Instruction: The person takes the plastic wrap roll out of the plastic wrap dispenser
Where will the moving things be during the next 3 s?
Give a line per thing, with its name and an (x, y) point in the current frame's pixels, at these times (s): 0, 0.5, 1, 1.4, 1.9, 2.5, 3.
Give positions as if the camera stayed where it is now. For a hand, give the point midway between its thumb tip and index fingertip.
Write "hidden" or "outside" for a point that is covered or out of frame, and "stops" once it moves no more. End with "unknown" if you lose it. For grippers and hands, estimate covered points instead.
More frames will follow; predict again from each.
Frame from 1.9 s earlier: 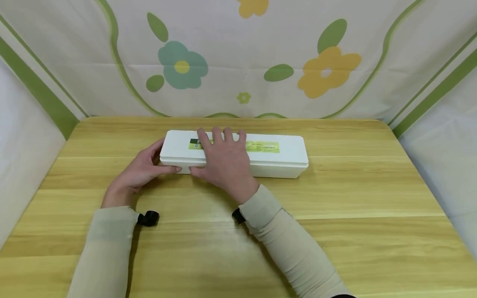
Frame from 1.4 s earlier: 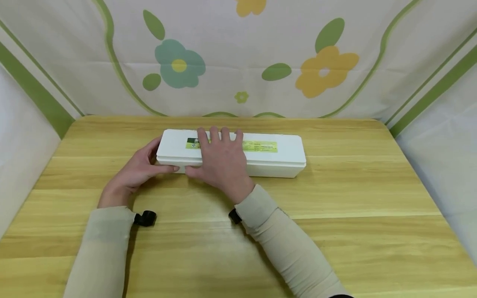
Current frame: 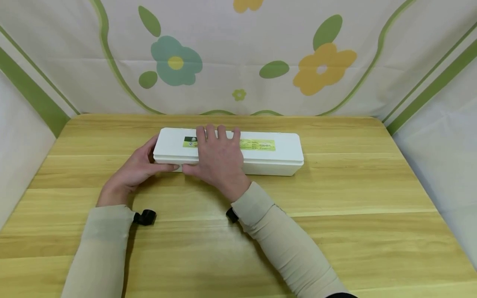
right hand: (193, 149) (193, 149) (192, 149) (192, 147) (191, 146) (192, 147) (226, 149)

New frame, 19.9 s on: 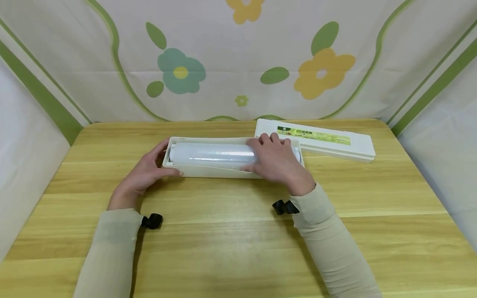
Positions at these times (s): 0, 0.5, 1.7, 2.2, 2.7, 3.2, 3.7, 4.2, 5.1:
plastic wrap roll: (234, 154) (235, 151) (236, 139) (245, 146) (262, 154) (284, 167) (295, 177) (300, 188) (300, 183)
right hand: (244, 157) (244, 155) (246, 142) (255, 150) (272, 157) (291, 169) (302, 180) (307, 190) (307, 186)

